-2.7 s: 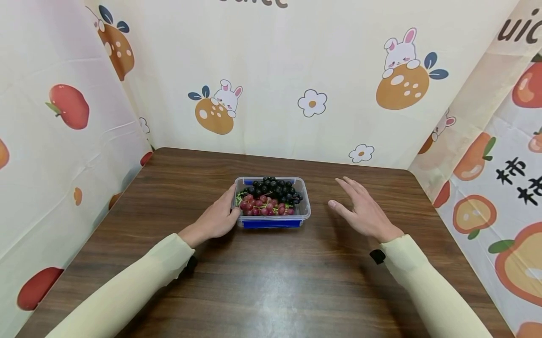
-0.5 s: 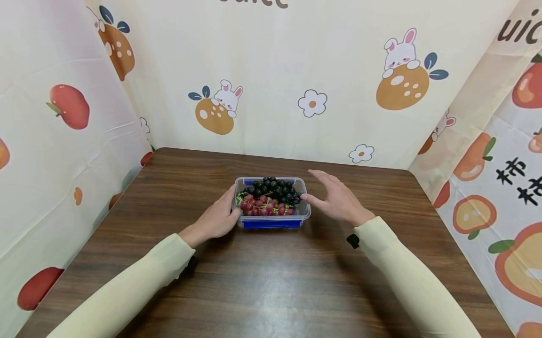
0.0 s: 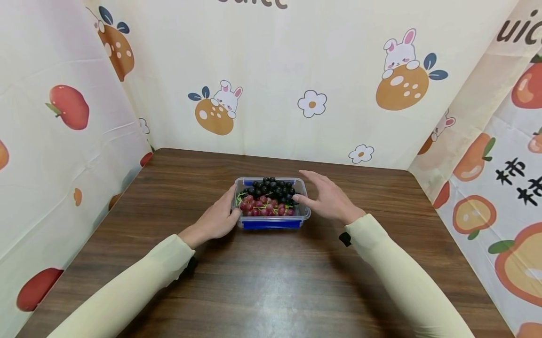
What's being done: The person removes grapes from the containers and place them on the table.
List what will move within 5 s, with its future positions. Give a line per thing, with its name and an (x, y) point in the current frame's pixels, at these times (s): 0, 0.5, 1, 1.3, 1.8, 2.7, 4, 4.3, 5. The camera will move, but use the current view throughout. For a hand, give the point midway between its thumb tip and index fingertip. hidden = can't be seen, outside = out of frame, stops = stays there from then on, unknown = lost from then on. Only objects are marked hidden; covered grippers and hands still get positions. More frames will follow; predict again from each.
right hand: (298, 184) (292, 183) (288, 183) (285, 182) (280, 183) (273, 186) (274, 186) (275, 183) (277, 181)

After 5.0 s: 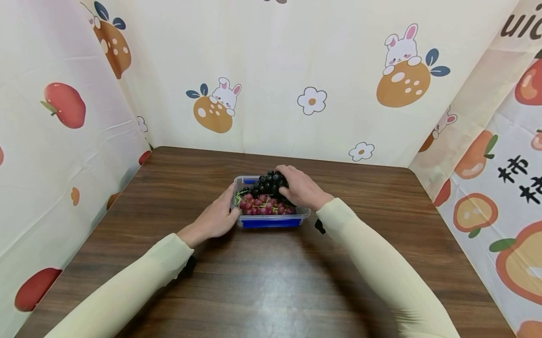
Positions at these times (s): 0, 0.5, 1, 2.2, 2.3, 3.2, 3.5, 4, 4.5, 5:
bunch of black grapes: (276, 181) (281, 179) (289, 172) (316, 164) (317, 165) (321, 177) (321, 182) (322, 190) (322, 196) (324, 203)
right hand: (277, 179) (282, 177) (293, 168) (322, 163) (323, 164) (328, 175) (329, 182) (333, 190) (328, 195) (326, 189)

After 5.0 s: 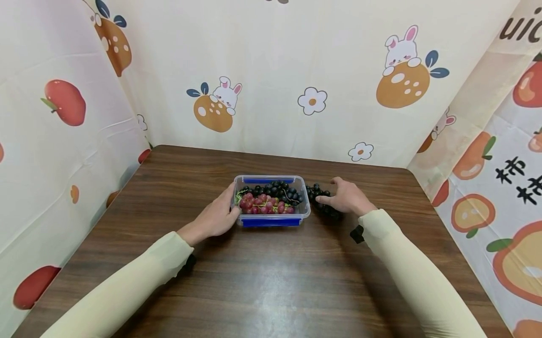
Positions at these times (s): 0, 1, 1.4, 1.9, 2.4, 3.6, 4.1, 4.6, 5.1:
right hand: (326, 189) (323, 183) (323, 182) (320, 182) (316, 183) (306, 182) (297, 186) (288, 191) (279, 195)

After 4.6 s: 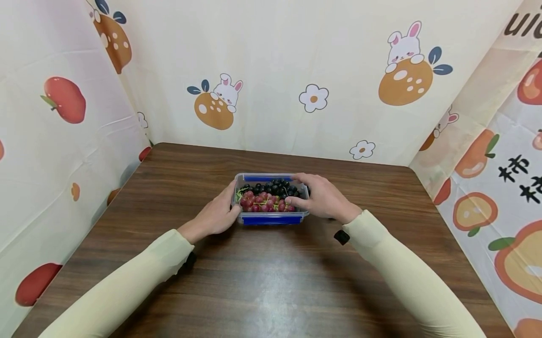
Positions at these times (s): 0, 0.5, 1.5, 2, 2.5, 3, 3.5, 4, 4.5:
right hand: (289, 189) (280, 193) (270, 197) (266, 198) (262, 199) (260, 202) (260, 200) (261, 200) (264, 195)

